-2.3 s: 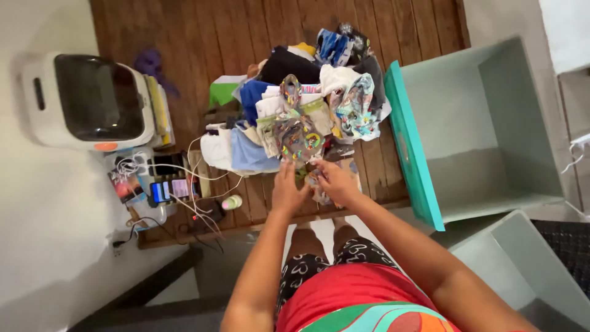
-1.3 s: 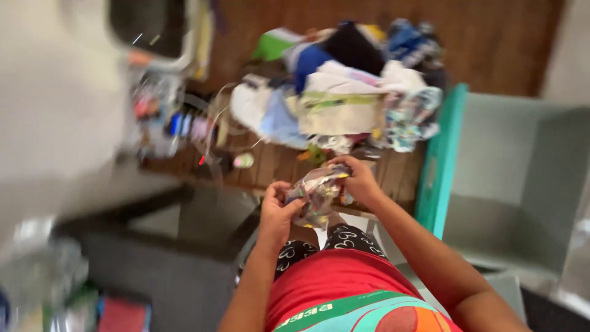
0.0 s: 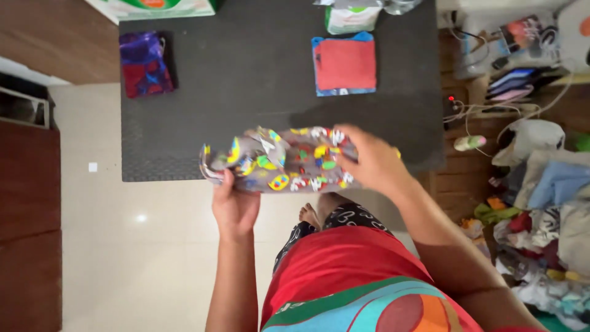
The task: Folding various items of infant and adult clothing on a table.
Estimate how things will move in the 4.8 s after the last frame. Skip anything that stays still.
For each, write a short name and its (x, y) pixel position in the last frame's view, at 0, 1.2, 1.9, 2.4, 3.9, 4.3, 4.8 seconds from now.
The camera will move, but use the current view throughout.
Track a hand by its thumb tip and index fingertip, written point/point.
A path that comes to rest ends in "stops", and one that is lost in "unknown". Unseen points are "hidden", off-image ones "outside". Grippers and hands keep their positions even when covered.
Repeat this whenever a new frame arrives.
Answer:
gray cartoon-print tank top: (290, 161) (287, 108) (229, 79) (165, 66) (259, 85) (267, 113) (263, 107)
left hand: (225, 172)/(230, 153) (246, 131)/(247, 123) (148, 88)/(143, 70) (69, 9)/outside (205, 156)/(208, 148) (214, 179)/(219, 174) (223, 131)/(218, 132)
right hand: (337, 162)/(340, 134) (262, 137)/(259, 120) (287, 112)/(298, 100) (325, 29)/(322, 21) (340, 147)/(333, 143) (344, 176)/(343, 175) (325, 128)/(338, 117)

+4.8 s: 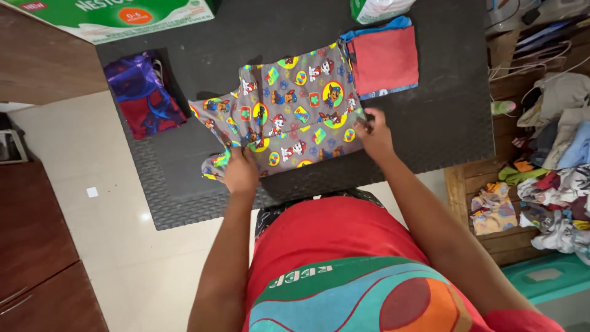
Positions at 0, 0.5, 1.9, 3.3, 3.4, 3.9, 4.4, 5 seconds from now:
gray cartoon-print tank top: (286, 115) (289, 119) (294, 131) (294, 144) (293, 146) (292, 151) (283, 152) (289, 149)
left hand: (248, 149)/(241, 150) (251, 161)/(239, 166) (241, 138)/(242, 131) (255, 146)/(243, 128) (236, 143)/(221, 125) (274, 152)/(268, 143) (295, 153)/(293, 148) (278, 160)/(265, 156)
right hand: (355, 127)/(367, 113) (363, 141)/(367, 121) (365, 104)/(363, 99) (354, 131)/(366, 122) (357, 127)/(368, 121) (342, 141)/(342, 120) (331, 159)/(329, 141) (322, 143)/(330, 139)

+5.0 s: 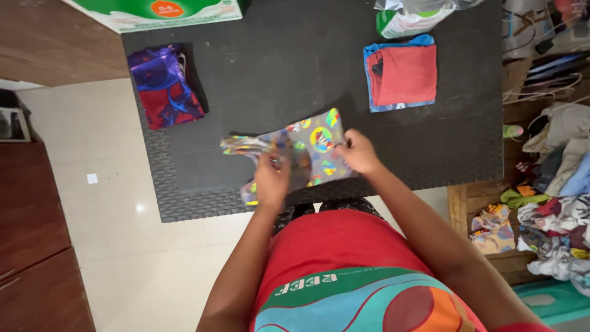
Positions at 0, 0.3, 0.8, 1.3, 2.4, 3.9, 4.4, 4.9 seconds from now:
gray cartoon-print tank top: (300, 155) (282, 161) (284, 167) (300, 126) (285, 160) (360, 88) (423, 72) (390, 91)
stack of folded red and blue clothes: (402, 74) (402, 74) (402, 74) (402, 74) (402, 74) hidden (455, 63) hidden
left hand: (288, 165)/(275, 160) (245, 155)/(260, 153) (264, 172)/(247, 165) (247, 171)/(251, 165) (263, 171)/(258, 170) (364, 92)/(357, 87) (447, 78)/(429, 51) (452, 87)/(456, 59)
right hand: (333, 152)/(341, 149) (299, 167)/(305, 157) (297, 164)/(308, 151) (289, 173)/(288, 162) (305, 168)/(317, 162) (412, 81)/(420, 68) (482, 65)/(508, 41) (460, 73)/(463, 51)

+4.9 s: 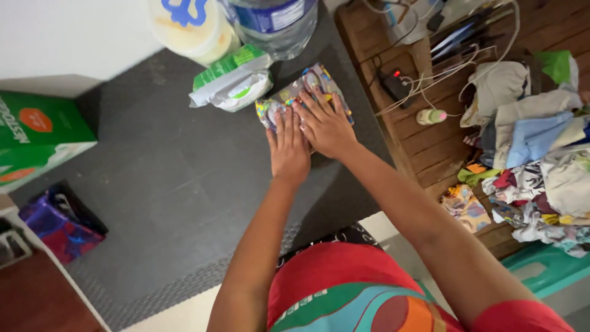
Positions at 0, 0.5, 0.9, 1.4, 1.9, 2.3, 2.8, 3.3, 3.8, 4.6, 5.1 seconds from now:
lime green Ben 10 shorts: (566, 183) (566, 183) (566, 183) (566, 183) (557, 171) outside (537, 250) (376, 310) outside outside (172, 300)
left hand: (306, 138)/(295, 113) (362, 230)/(364, 222) (420, 275)/(427, 268) (529, 222)/(534, 208) (516, 182)/(517, 163) (580, 264)/(582, 259) (516, 262)/(510, 254) (364, 319)/(358, 314) outside outside outside/(158, 325)
right hand: (303, 126)/(295, 104) (366, 237)/(366, 221) (436, 271)/(441, 259) (549, 244)/(562, 232) (550, 221)/(559, 211) (575, 219)/(567, 207) (501, 260)/(492, 246) (389, 327)/(399, 306) outside (211, 318)/(210, 323) (222, 309)/(225, 292)

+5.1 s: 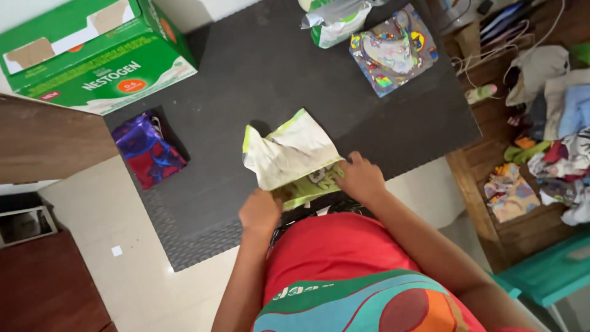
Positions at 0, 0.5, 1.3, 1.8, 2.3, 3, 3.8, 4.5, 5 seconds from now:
lime green Ben 10 shorts: (293, 161) (323, 177) (343, 151) (321, 117) (317, 126) (355, 160) (321, 138) (330, 127) (347, 131)
left hand: (279, 200)/(266, 198) (362, 213)/(374, 188) (344, 176)/(336, 122) (319, 171)/(324, 178) (251, 169)/(258, 151) (325, 154)/(340, 145) (358, 164)/(355, 158) (309, 164)/(296, 150) (315, 145)/(317, 139)
right hand: (337, 180)/(340, 164) (321, 171)/(312, 164) (320, 160)/(296, 151) (330, 147)/(309, 100) (386, 95)/(375, 82) (336, 144)/(314, 134) (353, 165)/(332, 142) (354, 141)/(350, 130) (360, 137)/(355, 122)

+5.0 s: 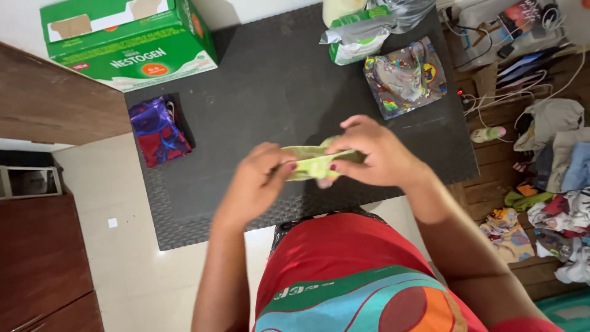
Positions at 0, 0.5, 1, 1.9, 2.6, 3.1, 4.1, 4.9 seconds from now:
lime green Ben 10 shorts: (313, 162) (303, 137) (296, 156) (305, 161) (313, 169) (312, 163) (305, 116) (327, 167)
left hand: (292, 166)/(294, 161) (254, 158)/(249, 152) (238, 169)/(232, 163) (283, 210)/(285, 210) (288, 141)/(285, 136) (284, 160)/(281, 156) (265, 141)/(253, 131) (290, 201)/(272, 198)
right hand: (334, 168)/(332, 154) (348, 141)/(351, 130) (359, 146)/(363, 135) (353, 194)/(350, 192) (322, 134)/(318, 127) (343, 137)/(345, 133) (353, 110)/(350, 101) (390, 137)/(385, 133)

